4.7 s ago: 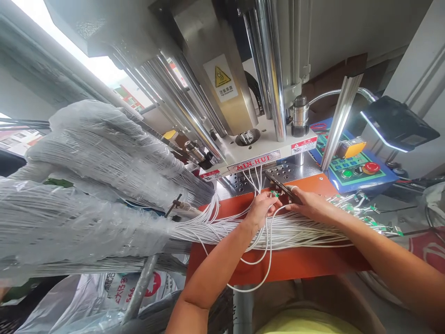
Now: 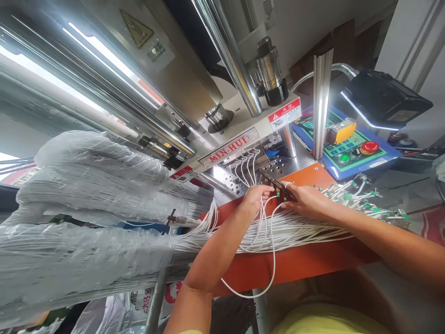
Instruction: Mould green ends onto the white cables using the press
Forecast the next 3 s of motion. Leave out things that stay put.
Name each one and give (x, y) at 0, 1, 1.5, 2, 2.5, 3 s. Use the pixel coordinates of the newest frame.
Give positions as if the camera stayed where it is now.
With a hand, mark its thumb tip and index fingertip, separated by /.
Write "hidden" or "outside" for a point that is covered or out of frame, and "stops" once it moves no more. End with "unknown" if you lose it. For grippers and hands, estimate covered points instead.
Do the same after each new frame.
left hand: (275, 190)/(271, 191) (264, 185)/(262, 187) (252, 189)/(251, 187) (267, 190)/(267, 190) (268, 187)/(267, 189) (267, 186)/(267, 188)

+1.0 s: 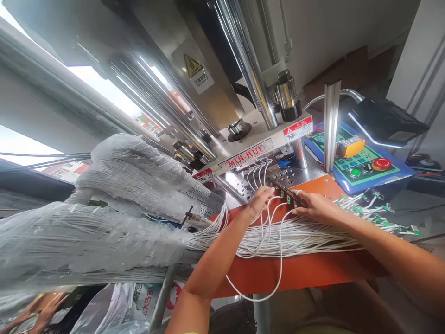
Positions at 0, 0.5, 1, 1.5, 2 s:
left hand: (275, 190)/(273, 192) (264, 192)/(262, 191) (277, 196)/(277, 196) (278, 193)/(277, 195) (278, 192)/(277, 194)

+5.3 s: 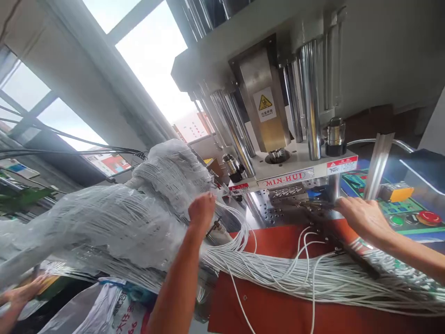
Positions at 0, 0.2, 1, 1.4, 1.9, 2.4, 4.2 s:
metal fixture bar: (335, 238) (335, 238) (333, 241) (308, 223) (296, 205) (287, 191) (299, 190)
metal fixture bar: (322, 205) (344, 212) (331, 217) stops
small bunch of white cables: (306, 260) (306, 260) (306, 271) (301, 263) (284, 221) (286, 224) (287, 235)
right hand: (341, 209)/(341, 210) (381, 222)/(381, 224) (339, 234)/(336, 223) (326, 234)/(316, 226) (295, 188)/(290, 181) (300, 188)/(297, 190) (313, 193)/(298, 184)

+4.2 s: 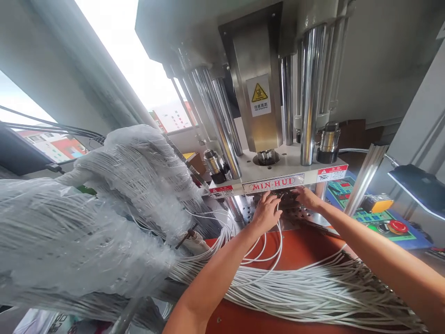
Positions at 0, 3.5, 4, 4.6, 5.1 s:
small bunch of white cables: (272, 245) (274, 232) stops
small bunch of white cables: hidden hidden (310, 280) (305, 266) (296, 269)
left hand: (280, 211)/(282, 201) (288, 323)/(294, 305) (294, 292)/(287, 285) (289, 269)/(286, 273) (286, 268)/(285, 272)

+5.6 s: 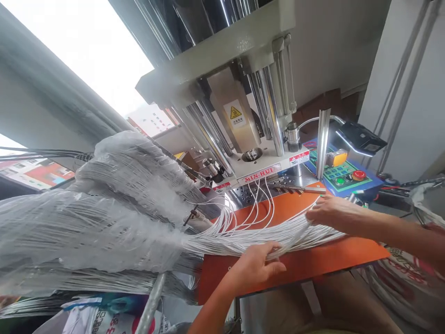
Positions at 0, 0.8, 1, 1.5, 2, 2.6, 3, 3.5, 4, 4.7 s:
metal fixture bar: (299, 189) (299, 189) (299, 189) (294, 194) (289, 199) (287, 199) stops
small bunch of white cables: (291, 241) (285, 256) (288, 262) (276, 267) (275, 266) (279, 257) (280, 257) (281, 256) (277, 256) (277, 254)
left hand: (286, 261)/(285, 249) (301, 236)/(304, 236) (308, 228)/(307, 228) (287, 214)/(282, 213) (288, 212)/(287, 218) (297, 210)/(288, 213) (296, 210)/(288, 212) (295, 211)/(287, 211) (284, 203)/(284, 207) (277, 196)/(278, 196)
right hand: (309, 223)/(316, 227) (310, 195)/(293, 194) (301, 209)/(286, 205) unknown

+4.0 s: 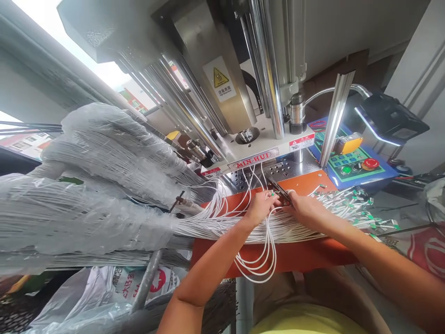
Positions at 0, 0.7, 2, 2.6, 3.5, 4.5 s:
left hand: (279, 196)/(278, 201) (270, 190)/(273, 189) (279, 199)/(278, 203) (279, 197)/(277, 201) (263, 190)/(268, 193) (275, 194)/(277, 193)

